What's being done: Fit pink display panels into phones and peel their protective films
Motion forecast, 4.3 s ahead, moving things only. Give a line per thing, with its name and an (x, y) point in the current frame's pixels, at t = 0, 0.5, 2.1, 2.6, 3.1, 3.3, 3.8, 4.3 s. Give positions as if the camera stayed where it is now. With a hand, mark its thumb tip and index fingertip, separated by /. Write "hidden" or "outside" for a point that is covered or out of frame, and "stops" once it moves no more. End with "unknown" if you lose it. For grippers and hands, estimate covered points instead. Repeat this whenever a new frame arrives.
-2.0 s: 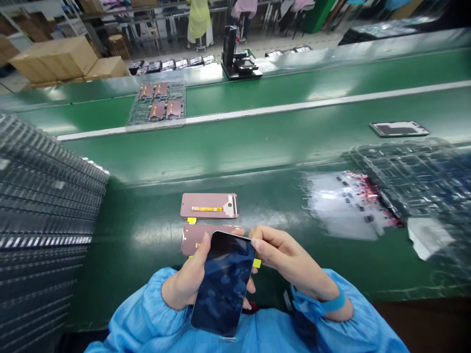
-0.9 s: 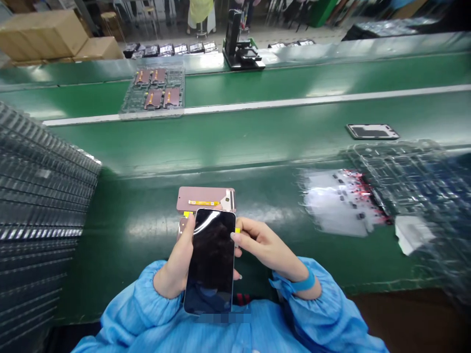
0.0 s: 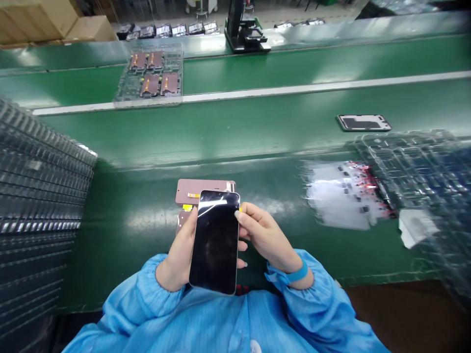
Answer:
black-screen phone with yellow film tab: (216, 242) (198, 221) hidden hidden (195, 237) (198, 234) (215, 244) (212, 238)
left hand: (196, 209)/(238, 221) (176, 203)/(220, 207) unknown
right hand: (235, 213)/(238, 224) (218, 239)/(216, 251) unknown

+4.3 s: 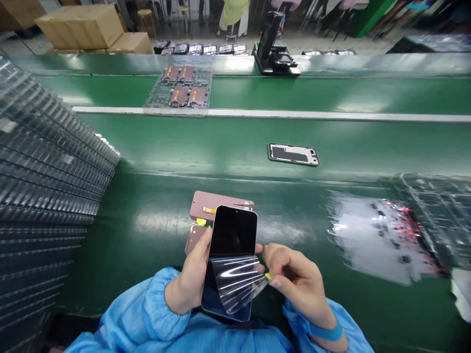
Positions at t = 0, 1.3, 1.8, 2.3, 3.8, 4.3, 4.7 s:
black-screen phone with yellow film tab: (230, 262) (231, 261) (183, 223) hidden (132, 201) stops
phone housing with black and silver interior: (293, 154) (293, 154) (293, 154) (293, 154) (223, 239) (223, 249) (221, 239)
pink-backed display panel: (194, 238) (194, 238) (224, 255) (216, 250) (340, 265) (251, 248) (233, 247)
left hand: (214, 227)/(250, 234) (213, 227)/(250, 232) (166, 202)/(199, 203) unknown
right hand: (270, 276)/(276, 283) (262, 273)/(269, 280) (256, 247)/(254, 241) (223, 268)/(209, 253) (330, 285)/(302, 217) (252, 275)/(249, 232) (236, 269)/(235, 235)

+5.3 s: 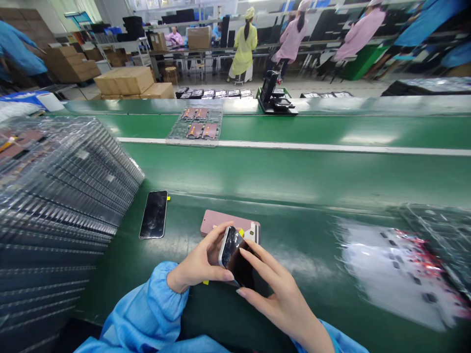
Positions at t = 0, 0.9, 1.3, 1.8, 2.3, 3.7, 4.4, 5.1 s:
phone housing with black and silver interior: (230, 257) (232, 258) (236, 261) (243, 264) (244, 262) (247, 249) (244, 253) (241, 258)
pink-backed display panel: (238, 258) (240, 260) (242, 265) (243, 267) (241, 267) (247, 249) (245, 253) (242, 258)
left hand: (231, 282)/(233, 223) (235, 286)/(237, 225) (234, 292)/(237, 227) (232, 296)/(236, 229) (218, 238)/(229, 222) (231, 248)/(238, 235) (226, 240)/(235, 244) (230, 246)/(225, 249)
right hand: (243, 285)/(241, 251) (244, 287)/(242, 254) (244, 290)/(242, 256) (243, 292)/(241, 257) (246, 288)/(251, 241) (264, 262)/(248, 254) (262, 267)/(247, 260) (259, 269)/(244, 260)

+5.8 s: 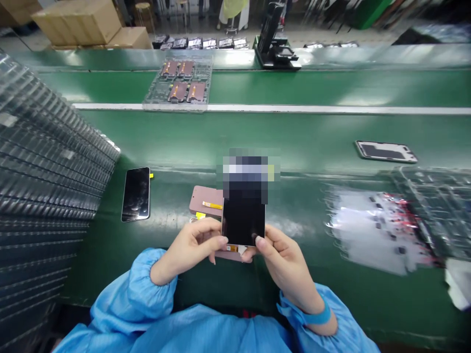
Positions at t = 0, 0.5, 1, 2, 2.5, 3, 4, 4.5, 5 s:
phone housing with black and silver interior: (244, 204) (243, 204) (242, 203) (212, 236) (212, 240) (214, 240) (212, 237) (207, 239) (213, 240)
pink-backed display panel: (244, 203) (243, 203) (242, 202) (212, 236) (212, 240) (214, 240) (212, 238) (207, 239) (213, 240)
left hand: (227, 234)/(230, 236) (234, 241)/(220, 250) (228, 236)/(219, 248) (178, 200)/(198, 195) (177, 202)/(199, 202) (182, 206)/(198, 201) (186, 213)/(196, 199) (171, 199)/(193, 197) (180, 199)/(193, 207)
right hand: (254, 239)/(243, 230) (260, 233)/(243, 229) (270, 230)/(245, 227) (232, 258)/(226, 267) (229, 257)/(228, 268) (229, 257)/(227, 268) (227, 257)/(230, 269) (227, 261)/(229, 273) (230, 266)/(228, 276)

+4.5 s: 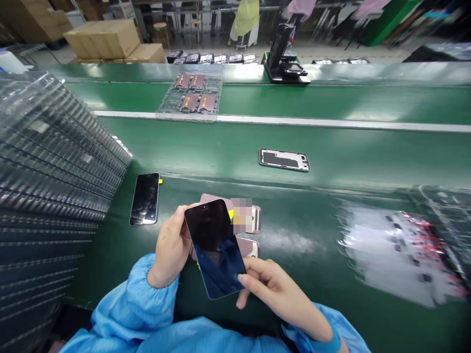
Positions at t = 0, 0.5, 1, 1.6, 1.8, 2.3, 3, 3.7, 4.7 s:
phone housing with black and silver interior: (215, 248) (220, 250) (218, 251) (175, 166) (165, 146) stops
pink-backed display panel: (215, 248) (220, 250) (218, 251) (175, 165) (165, 146) stops
phone housing with black and silver interior: (284, 160) (284, 160) (284, 160) (284, 160) (284, 160) (245, 146) hidden (236, 251) (233, 253)
pink-backed display panel: (247, 249) (247, 249) (247, 249) (247, 249) (224, 253) (231, 252) (307, 243) (245, 248) (242, 252)
left hand: (182, 206)/(203, 205) (190, 206)/(202, 215) (194, 201)/(210, 200) unknown
right hand: (235, 273)/(236, 287) (238, 279)/(234, 289) (241, 272)/(230, 277) (219, 267)/(214, 249) (225, 267)/(212, 253) (256, 273)/(239, 258) (322, 248)/(294, 217) (243, 274)/(248, 238) (239, 276)/(242, 241)

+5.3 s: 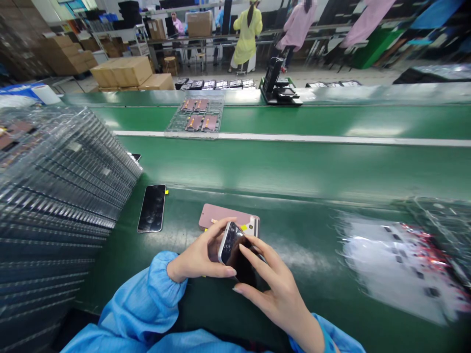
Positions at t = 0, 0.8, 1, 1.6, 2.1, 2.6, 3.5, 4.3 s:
phone housing with black and silver interior: (230, 253) (233, 254) (233, 255) (247, 248) (238, 251) (263, 229) (257, 216) (223, 178)
pink-backed display panel: (238, 255) (239, 257) (239, 257) (244, 249) (235, 253) (262, 229) (255, 216) (219, 176)
pink-backed display panel: (225, 267) (225, 267) (225, 267) (225, 267) (225, 267) (225, 267) (225, 267) (221, 257)
left hand: (237, 278)/(240, 219) (235, 284)/(239, 221) (235, 287)/(240, 223) (225, 238)/(233, 219) (214, 218)/(226, 213) (245, 263)/(233, 271) (239, 246)/(226, 257) (208, 166)/(210, 162)
right hand: (238, 281)/(241, 246) (239, 281)/(242, 248) (240, 282)/(243, 249) (245, 278)/(254, 238) (256, 258)/(241, 248) (280, 244)/(268, 234) (266, 254)/(257, 233) (228, 272)/(227, 254)

